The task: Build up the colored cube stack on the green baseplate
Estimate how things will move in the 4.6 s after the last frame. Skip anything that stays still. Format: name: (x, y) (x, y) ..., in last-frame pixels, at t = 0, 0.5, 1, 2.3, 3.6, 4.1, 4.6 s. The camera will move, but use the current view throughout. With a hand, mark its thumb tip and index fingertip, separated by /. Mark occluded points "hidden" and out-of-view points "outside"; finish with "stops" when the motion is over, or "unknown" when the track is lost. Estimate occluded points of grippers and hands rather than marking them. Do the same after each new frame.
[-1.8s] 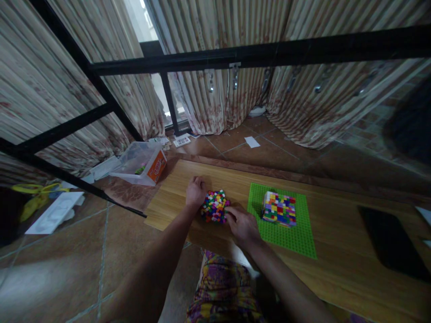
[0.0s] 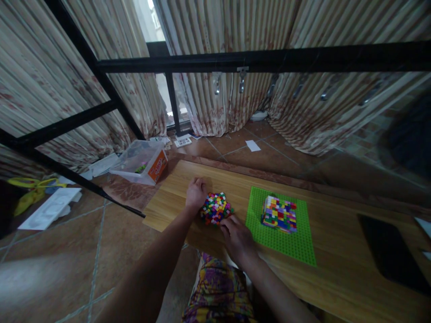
small dark cube: hidden (221, 225) (290, 214) (292, 204) hidden hidden hidden
right hand: (223, 225)/(219, 228) (224, 226)/(221, 230) (292, 220)/(285, 215) (296, 203)/(291, 203) (250, 230)/(243, 226) (229, 219)/(225, 221) (229, 219)/(225, 223)

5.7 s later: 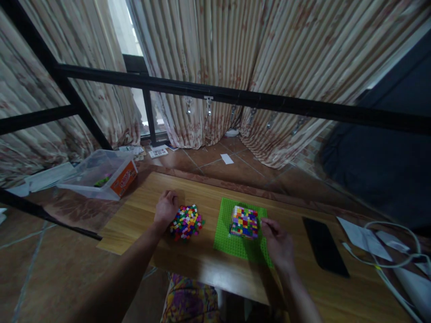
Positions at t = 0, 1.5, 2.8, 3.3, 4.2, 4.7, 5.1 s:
small purple cube: (261, 222) (253, 214) hidden hidden hidden hidden hidden
small red cube: hidden hidden (196, 234) (239, 219) (240, 214) (243, 214) (244, 215)
right hand: (263, 222)/(260, 222) (254, 216)/(252, 213) (198, 235)/(195, 239) (242, 224)/(237, 222) (244, 218)/(238, 214) (245, 217)/(241, 213) (247, 219)/(244, 216)

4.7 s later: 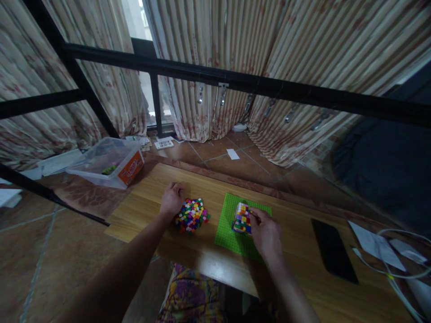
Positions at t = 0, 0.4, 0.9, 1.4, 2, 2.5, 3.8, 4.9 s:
small colored cube: hidden hidden hidden hidden hidden (204, 218) (251, 212) (252, 214)
right hand: (252, 214)/(248, 210) (254, 216)/(251, 213) (255, 221)/(248, 214) (256, 224)/(246, 213) (212, 232)/(205, 231) (205, 222)/(198, 224) (254, 213)/(249, 214) (252, 213)/(254, 209)

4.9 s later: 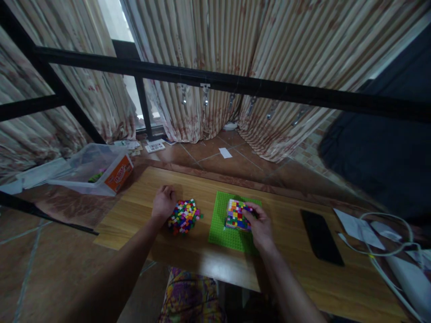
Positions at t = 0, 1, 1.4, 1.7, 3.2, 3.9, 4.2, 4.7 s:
small green cube: (202, 216) (200, 218) (200, 218) (198, 218) (252, 208) (246, 208) (246, 207) hidden
right hand: (243, 209)/(246, 205) (204, 220)/(198, 219) (202, 217)/(198, 220) (202, 220)/(197, 222) (254, 209)/(254, 207) (246, 207)/(247, 204) (245, 206)/(246, 205) (221, 220)/(215, 217)

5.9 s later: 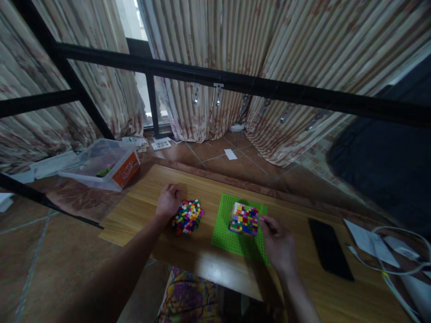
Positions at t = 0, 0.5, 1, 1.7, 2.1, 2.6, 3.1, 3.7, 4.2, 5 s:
small colored cube: (260, 218) (252, 212) (251, 211) (257, 213) (256, 212) (253, 213) hidden hidden hidden hidden
small magenta cube: hidden hidden hidden hidden hidden hidden hidden (199, 215) (201, 215) (222, 227)
right hand: (260, 221)/(257, 218) (255, 217)/(250, 213) (255, 218)/(249, 211) (257, 216)/(256, 212) (256, 211)/(258, 208) (253, 211)/(252, 209) (254, 213)/(253, 211) (228, 223)/(225, 216) (203, 215)/(198, 214) (226, 230)/(217, 226)

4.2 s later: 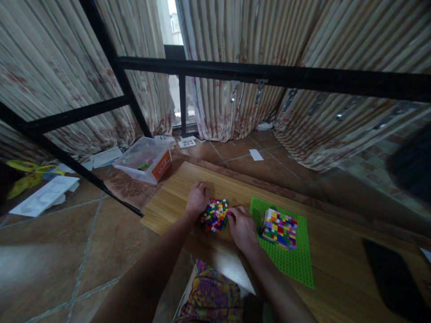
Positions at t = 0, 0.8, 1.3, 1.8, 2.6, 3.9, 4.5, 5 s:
small magenta cube: (229, 214) (255, 230) (299, 223) (298, 224) (292, 218) hidden hidden hidden
small pink cube: hidden (230, 213) (230, 213) (230, 213) (230, 213) (228, 214) (304, 232) (294, 224)
right hand: (231, 215)/(226, 213) (259, 234)/(249, 229) (300, 228)/(291, 223) (298, 227)/(293, 223) (295, 220)/(289, 217) (232, 214)/(226, 218) (306, 237)/(298, 233) (297, 228)/(291, 224)

